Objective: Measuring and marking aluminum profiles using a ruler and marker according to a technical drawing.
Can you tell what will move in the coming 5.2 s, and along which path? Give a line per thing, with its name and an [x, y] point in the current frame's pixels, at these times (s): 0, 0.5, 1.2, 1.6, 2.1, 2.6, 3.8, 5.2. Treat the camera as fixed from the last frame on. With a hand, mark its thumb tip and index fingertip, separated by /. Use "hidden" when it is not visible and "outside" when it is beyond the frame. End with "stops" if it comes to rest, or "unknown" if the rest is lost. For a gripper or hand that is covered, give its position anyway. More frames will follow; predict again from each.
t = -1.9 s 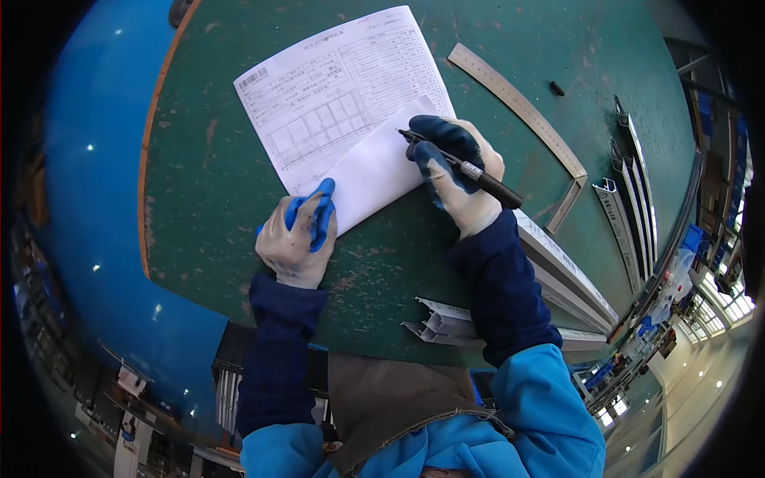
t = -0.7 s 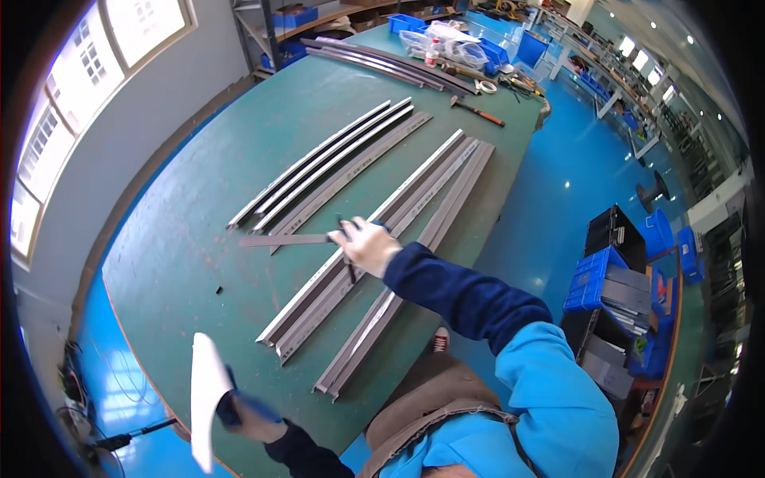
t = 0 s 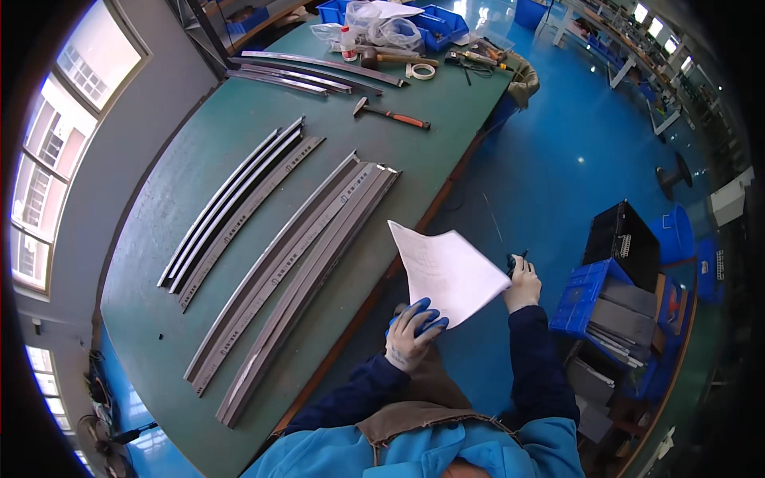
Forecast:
technical drawing sheet: [447, 272] [432, 124] [457, 65] [427, 106] [437, 113] [438, 112] [448, 121] [448, 117]
black marker pen: [516, 265] [516, 158] [465, 98] [466, 91] [474, 90] [479, 44] [479, 35] [476, 34]
steel square ruler: [495, 221] [493, 131] [440, 95] [445, 93] [446, 91] [459, 84] stops
left hand: [430, 330]/[441, 318] [467, 168]/[471, 151] [473, 77]/[479, 60] [464, 136]/[462, 125] [484, 131]/[476, 128] [486, 118]/[475, 124] [486, 127]/[480, 137] [487, 125]/[475, 135]
right hand: [509, 278]/[513, 257] [517, 162]/[512, 143] [463, 94]/[455, 90] [471, 94]/[459, 90] [477, 91]/[465, 86] [474, 45]/[468, 38] [474, 32]/[475, 31] [476, 34]/[473, 36]

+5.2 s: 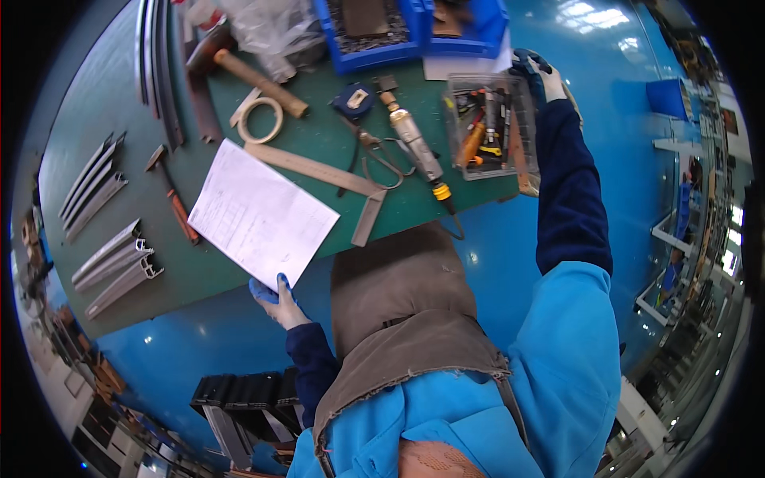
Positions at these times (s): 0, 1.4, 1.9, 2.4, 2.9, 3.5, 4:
black marker pen: [532, 66] hidden hidden hidden [544, 167] [355, 221] [306, 224]
brown cardboard strip: hidden [504, 131] [499, 135] [530, 118] [470, 66] [296, 197] [283, 211]
left hand: [279, 280]/[257, 278] [373, 207]/[355, 195] [374, 217]/[356, 203] [403, 185]/[381, 181] [396, 246]/[373, 240] [279, 272]/[262, 278] [307, 243]/[282, 234]
right hand: [530, 67]/[526, 63] [497, 153]/[495, 153] [494, 146]/[492, 147] [557, 111]/[556, 111] [540, 155]/[537, 139] [352, 219]/[336, 206] [302, 225]/[286, 205]

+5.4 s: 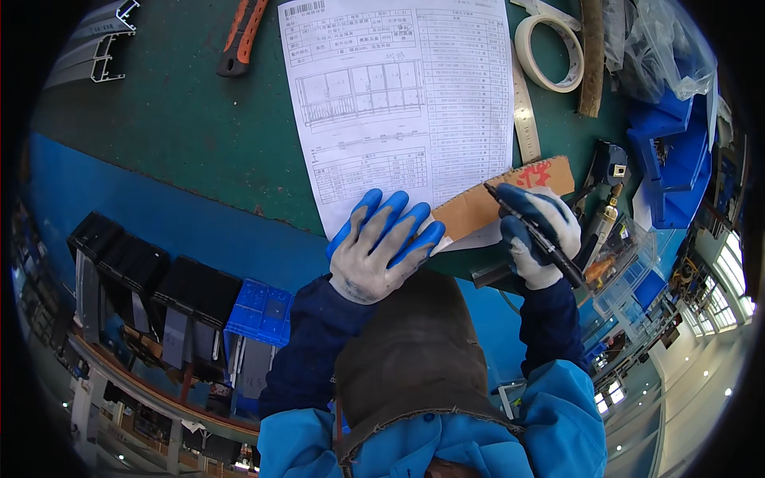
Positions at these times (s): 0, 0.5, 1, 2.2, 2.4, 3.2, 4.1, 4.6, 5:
black marker pen: [537, 235] [535, 250] [536, 250] [528, 259] [528, 258] [528, 256] [528, 257] stops
brown cardboard strip: [496, 198] [490, 206] [491, 207] [487, 216] stops
left hand: [426, 235]/[433, 228] [432, 260]/[428, 245] [433, 258]/[424, 246] [425, 262]/[423, 247] [425, 262]/[423, 247] [425, 264]/[421, 250] [422, 258]/[421, 246] stops
right hand: [490, 239]/[502, 200] [502, 240]/[511, 219] [500, 243]/[507, 219] [498, 250]/[504, 227] [496, 251]/[505, 228] [497, 251]/[507, 226] [497, 249]/[507, 229] [501, 256]/[511, 232] [498, 256]/[508, 233]

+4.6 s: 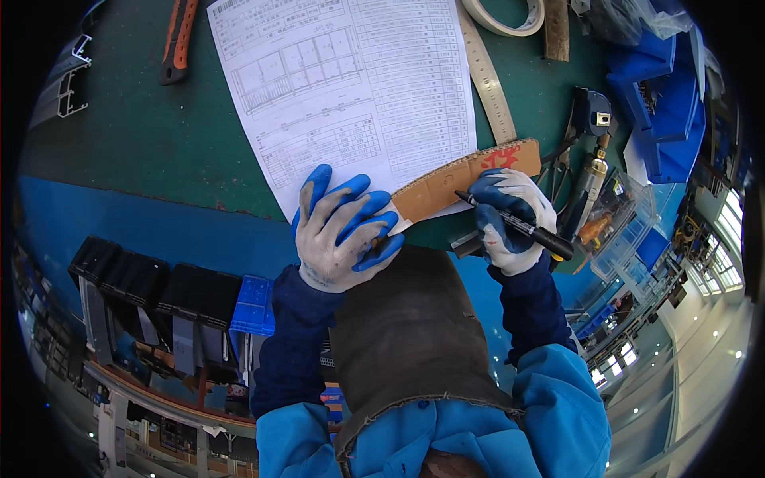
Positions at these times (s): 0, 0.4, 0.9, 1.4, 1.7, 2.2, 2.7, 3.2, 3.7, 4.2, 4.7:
technical drawing sheet: [353, 98] [353, 98] [353, 98] [353, 98] [353, 98] [353, 98] [333, 83] [306, 124] [78, 195] [44, 181] hidden
black marker pen: [515, 223] [512, 225] [510, 223] [510, 224] [513, 222] [514, 239] [536, 206] [551, 182] hidden hidden hidden
brown cardboard strip: [460, 179] [460, 179] [460, 179] [459, 179] [459, 179] [478, 226] [625, 268] hidden hidden hidden hidden
right hand: [476, 221]/[484, 194] [473, 222]/[481, 195] [473, 221]/[480, 194] [472, 219]/[479, 194] [476, 216]/[484, 195] [510, 233]/[518, 212] [622, 279]/[631, 280] [561, 187]/[581, 158] [521, 151]/[544, 125] [507, 179]/[526, 153] [489, 170]/[514, 147]

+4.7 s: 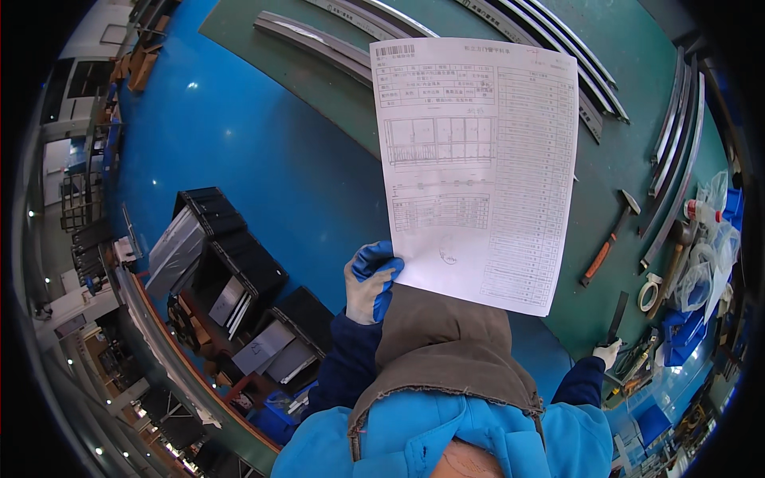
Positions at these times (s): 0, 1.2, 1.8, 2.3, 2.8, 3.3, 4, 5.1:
technical drawing sheet: [473, 173] [216, 40] outside outside stops
black marker pen: hidden [398, 111] [322, 64] [292, 75] [364, 44] [278, 30] [292, 31] [282, 14]
steel square ruler: [618, 318] [424, 66] [312, 83] [277, 91] [379, 52] [400, 58] stops
grey aluminum profile: [323, 38] [323, 38] [323, 38] [388, 144] [395, 125] [431, 127] [445, 133] [438, 131]
grey aluminum profile: [318, 50] [318, 50] [318, 50] [368, 161] [379, 141] [424, 153] [376, 140] [391, 162]
protective film strip: hidden [352, 53] [352, 53] [324, 65] [335, 71] [359, 73] hidden hidden
left hand: [390, 268]/[382, 247] [202, 89]/[201, 88] outside [255, 33]/[256, 19] [272, 38]/[272, 11] [266, 39]/[255, 19] [267, 27]/[273, 14] [277, 23]/[282, 9]
right hand: [604, 347]/[616, 340] [403, 110]/[407, 75] [328, 70]/[326, 50] [296, 80]/[298, 63] [364, 58]/[363, 30] [278, 38]/[275, 21] [292, 40]/[289, 22] [283, 20]/[279, 5]

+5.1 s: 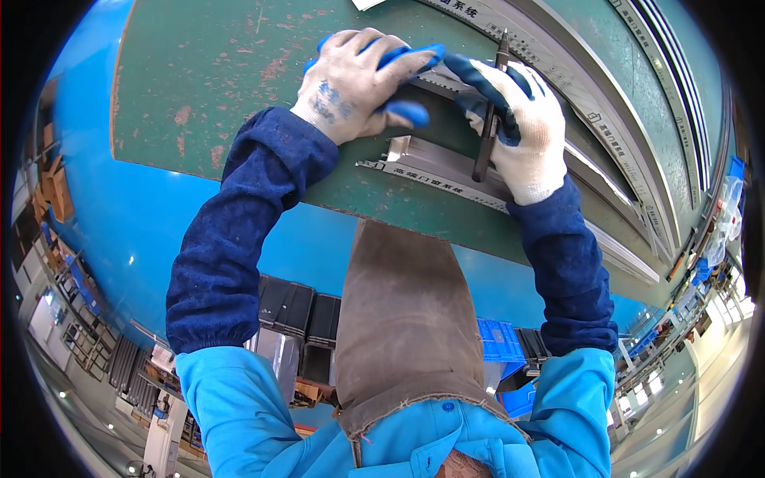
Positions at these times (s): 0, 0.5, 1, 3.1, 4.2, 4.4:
black marker pen: [491, 108] [471, 85] [482, 81] hidden hidden hidden
grey aluminum profile: [580, 185] [584, 176] [595, 183] [581, 182] [616, 199] [616, 199]
protective film strip: hidden hidden [471, 94] [666, 240] [592, 400] [576, 397]
left hand: [404, 93]/[423, 57] [409, 87]/[429, 54] [409, 86]/[429, 57] [414, 91]/[451, 40] [589, 417]/[610, 410] [593, 425]/[596, 418]
right hand: [477, 117]/[467, 70] [466, 87]/[449, 55] [460, 88]/[451, 52] [725, 359]/[727, 353] outside outside

